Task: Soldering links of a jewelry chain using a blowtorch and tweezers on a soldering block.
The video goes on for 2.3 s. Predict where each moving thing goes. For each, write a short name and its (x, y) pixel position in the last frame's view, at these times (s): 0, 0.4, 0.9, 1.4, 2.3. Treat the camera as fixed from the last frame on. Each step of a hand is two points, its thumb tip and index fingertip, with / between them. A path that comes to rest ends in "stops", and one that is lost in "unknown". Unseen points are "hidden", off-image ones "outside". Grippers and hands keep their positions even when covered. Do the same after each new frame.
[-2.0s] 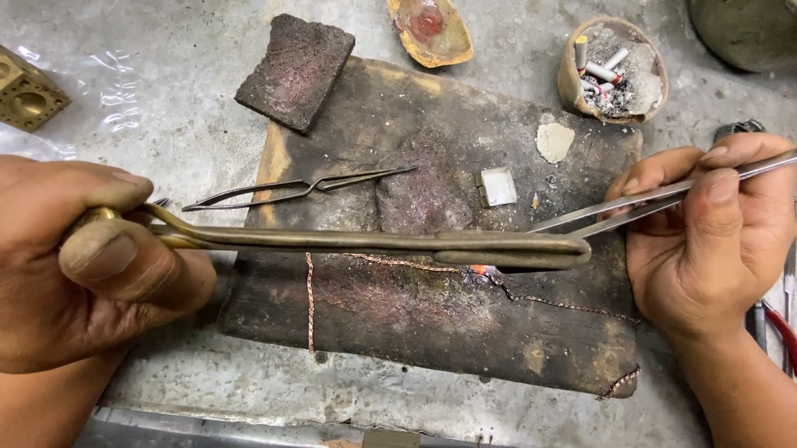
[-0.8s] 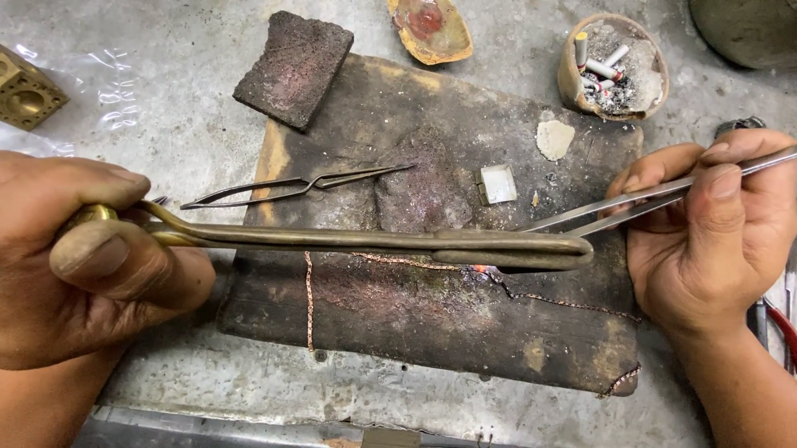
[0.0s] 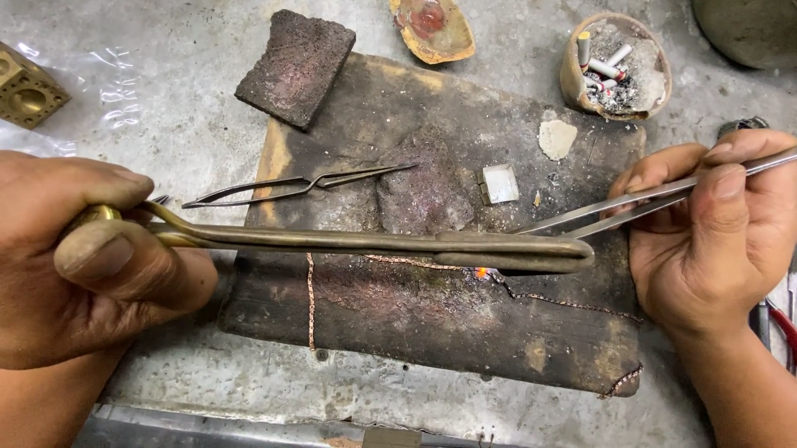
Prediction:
left hand: (140, 219)/(122, 181) (128, 208)/(123, 166) (145, 211)/(124, 172) (128, 215)/(124, 175) (133, 215)/(131, 179)

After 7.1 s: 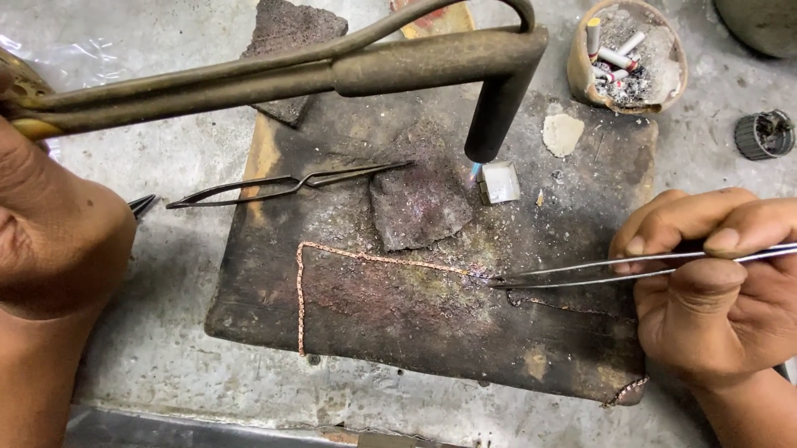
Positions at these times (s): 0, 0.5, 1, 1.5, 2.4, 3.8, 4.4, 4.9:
brass blowtorch: hidden hidden hidden (204, 184) (217, 197) (218, 196) (202, 182) (207, 180)
long straight steel tweezers: (648, 265) (662, 252) (619, 162) (592, 166) (584, 163) stops
right hand: (718, 271)/(728, 250) (738, 247)/(741, 229) (653, 146)/(674, 129) (618, 161)/(639, 143) (626, 162)/(646, 137) (633, 162)/(648, 140) (620, 166)/(639, 141) (617, 165)/(634, 139)

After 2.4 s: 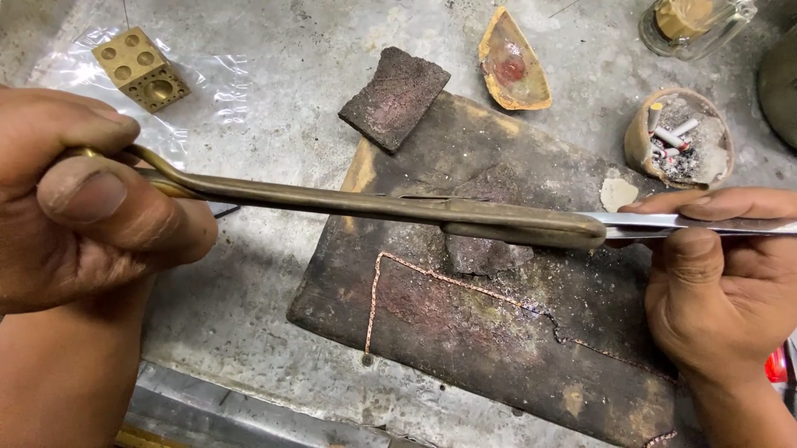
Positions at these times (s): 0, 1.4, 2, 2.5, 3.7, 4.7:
left hand: (106, 146)/(104, 121) (85, 148)/(102, 121) (65, 146)/(105, 117) (67, 141)/(103, 106) (68, 149)/(110, 121) (86, 146)/(105, 121)

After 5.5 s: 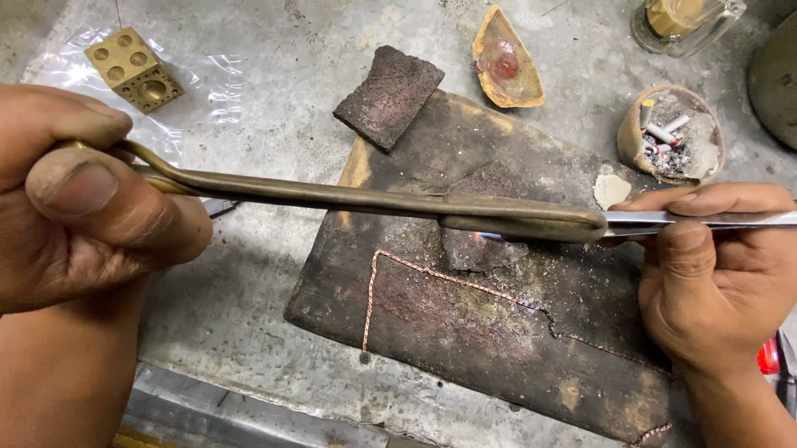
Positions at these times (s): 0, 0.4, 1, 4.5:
brass blowtorch: (349, 198) (349, 195) (349, 196) (391, 206)
long straight steel tweezers: (648, 223) (648, 224) (648, 223) (746, 243)
left hand: (77, 146)/(103, 120) (79, 147)/(103, 116) (82, 144)/(102, 117) (190, 158)/(189, 138)
right hand: (687, 226)/(695, 208) (684, 228)/(694, 210) (684, 227)/(693, 208) outside/(783, 217)

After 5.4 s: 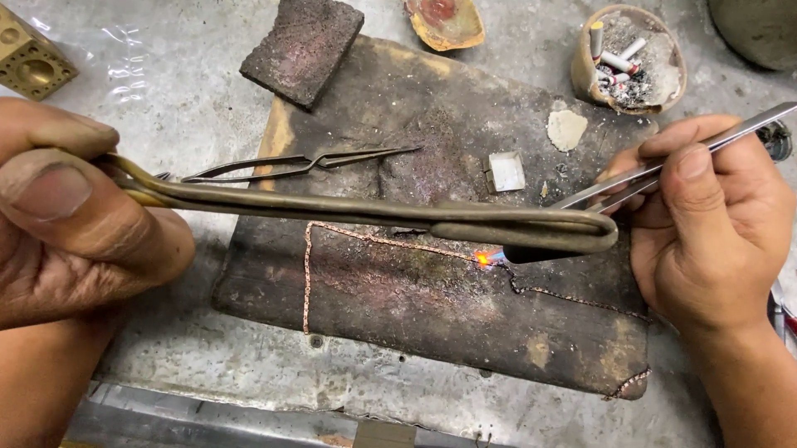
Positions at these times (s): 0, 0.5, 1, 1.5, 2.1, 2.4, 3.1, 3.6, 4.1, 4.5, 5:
brass blowtorch: (342, 210) (338, 197) (336, 195) (342, 208) (342, 217) (342, 214) (343, 210) stops
left hand: (44, 147)/(78, 142) (35, 145)/(78, 169) (49, 134)/(81, 143) (82, 148)/(97, 126) (67, 137)/(89, 148) (79, 150)/(63, 164) (61, 148)/(66, 164) (79, 150)/(94, 148) (81, 148)/(108, 131) (90, 152)/(108, 127) (100, 153)/(107, 125)
right hand: (687, 153)/(660, 147) (690, 150)/(663, 148) (692, 151)/(665, 148) (690, 151)/(659, 150) (681, 156)/(656, 152) (681, 157)/(656, 153) (683, 156)/(657, 154) (695, 152)/(668, 150) (700, 149)/(673, 147) (707, 146)/(678, 146) (707, 145)/(675, 145)

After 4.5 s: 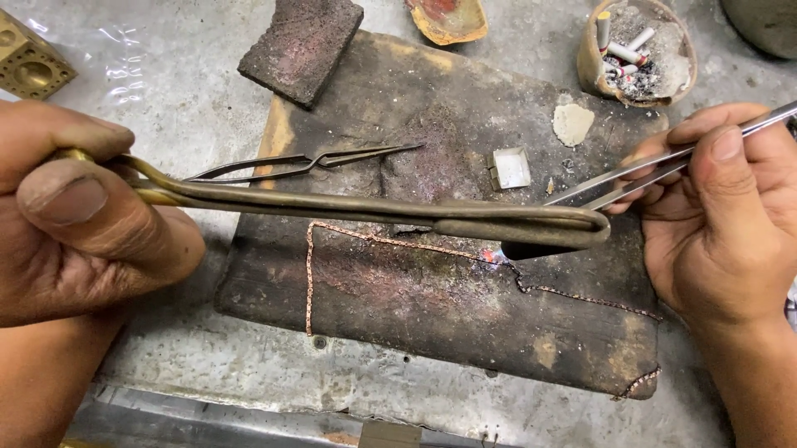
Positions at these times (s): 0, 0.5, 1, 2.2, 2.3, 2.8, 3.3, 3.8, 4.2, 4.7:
brass blowtorch: (345, 208) (344, 205) (343, 209) (343, 205) (342, 203) (344, 210) (341, 207) (336, 188) (342, 200) (344, 214)
left hand: (84, 152)/(104, 126) (96, 154)/(103, 124) (110, 161)/(100, 126) (116, 170)/(98, 121) (116, 166)/(99, 119) (113, 156)/(107, 126) (108, 153)/(114, 126) (91, 149)/(81, 121) (102, 160)/(88, 122) (115, 159)/(95, 127)

